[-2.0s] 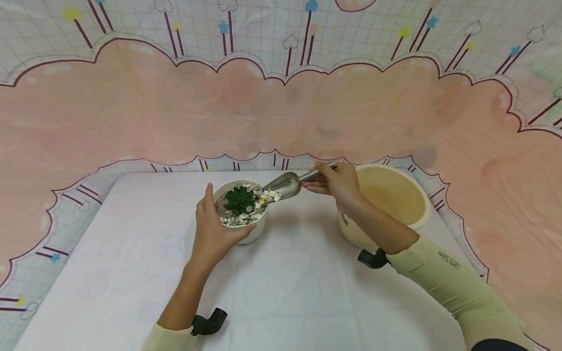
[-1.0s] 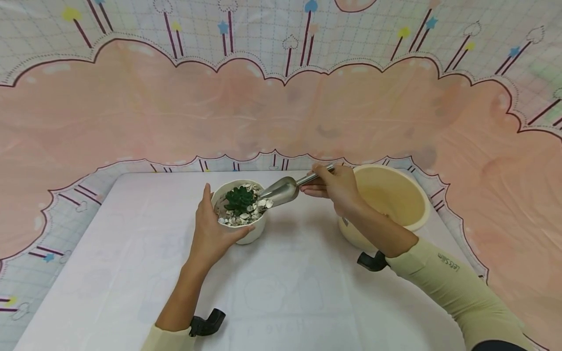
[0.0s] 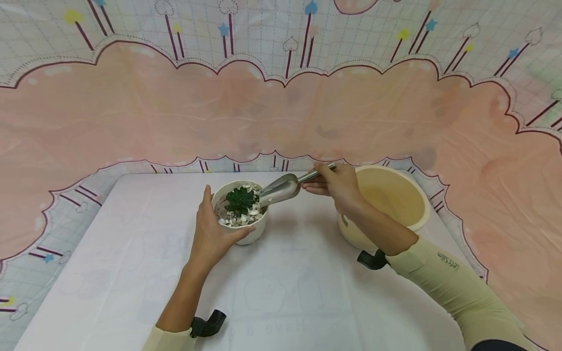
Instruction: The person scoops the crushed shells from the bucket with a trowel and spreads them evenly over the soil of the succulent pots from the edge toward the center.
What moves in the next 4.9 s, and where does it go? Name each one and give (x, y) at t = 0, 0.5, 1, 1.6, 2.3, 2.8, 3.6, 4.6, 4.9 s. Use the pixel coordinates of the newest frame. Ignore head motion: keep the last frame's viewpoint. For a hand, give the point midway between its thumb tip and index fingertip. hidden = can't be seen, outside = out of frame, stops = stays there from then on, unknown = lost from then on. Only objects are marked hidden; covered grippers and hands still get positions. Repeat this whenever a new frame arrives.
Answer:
metal trowel scoop: (291, 184) (293, 182) (291, 181) (288, 177) (382, 163) (384, 186) (381, 194) (391, 211) (382, 210)
left hand: (224, 206) (224, 206) (224, 205) (224, 203) (281, 213) (341, 210) unknown
right hand: (306, 167) (307, 165) (303, 164) (298, 163) (387, 144) (381, 169) (373, 181) (384, 194) (377, 195)

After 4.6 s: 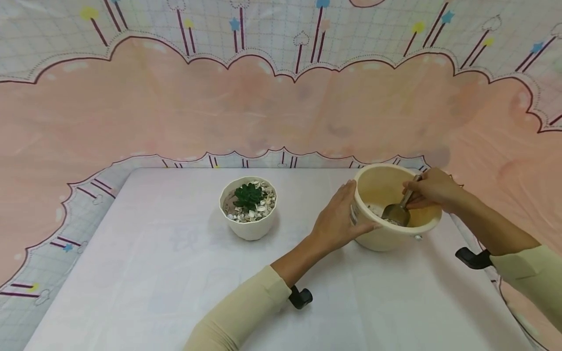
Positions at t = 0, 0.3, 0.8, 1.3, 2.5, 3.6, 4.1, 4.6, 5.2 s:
metal trowel scoop: (400, 210) (392, 209) (383, 206) (381, 204) (408, 183) (416, 182) (360, 169) (310, 169) (296, 175)
right hand: (394, 192) (386, 193) (382, 191) (383, 186) (430, 177) (439, 180) (385, 162) (335, 158) (314, 160)

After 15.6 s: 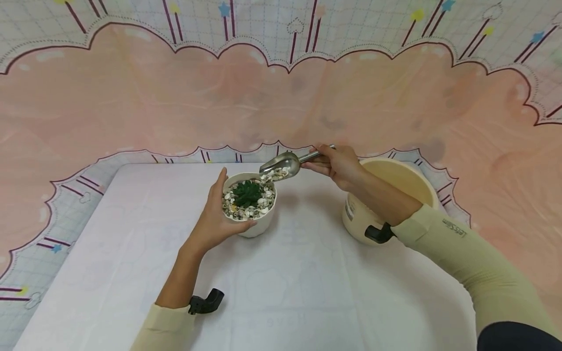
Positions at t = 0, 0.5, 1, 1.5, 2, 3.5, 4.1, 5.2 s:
metal trowel scoop: (291, 164) (286, 161) (285, 161) (282, 161) (280, 161) (344, 138) (383, 176) (376, 187)
right hand: (307, 147) (303, 146) (301, 145) (299, 145) (296, 145) (364, 122) (383, 154) (375, 169)

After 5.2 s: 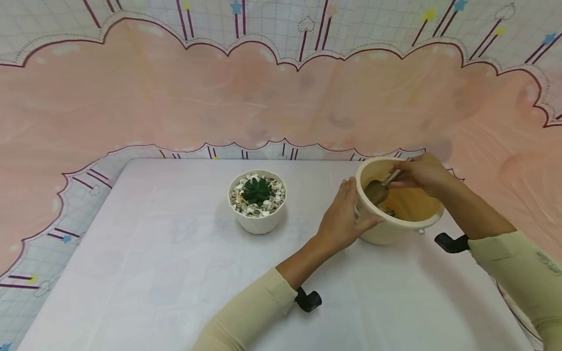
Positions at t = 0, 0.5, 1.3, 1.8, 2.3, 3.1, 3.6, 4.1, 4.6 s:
metal trowel scoop: (383, 186) (385, 187) (405, 179) (416, 176) (403, 165) (323, 150) (306, 162) stops
left hand: (363, 196) (362, 196) (364, 196) (365, 196) (341, 187) (250, 194) (245, 198) stops
right hand: (383, 168) (393, 169) (423, 167) (437, 168) (428, 156) (343, 139) (325, 148) (319, 150) (320, 147)

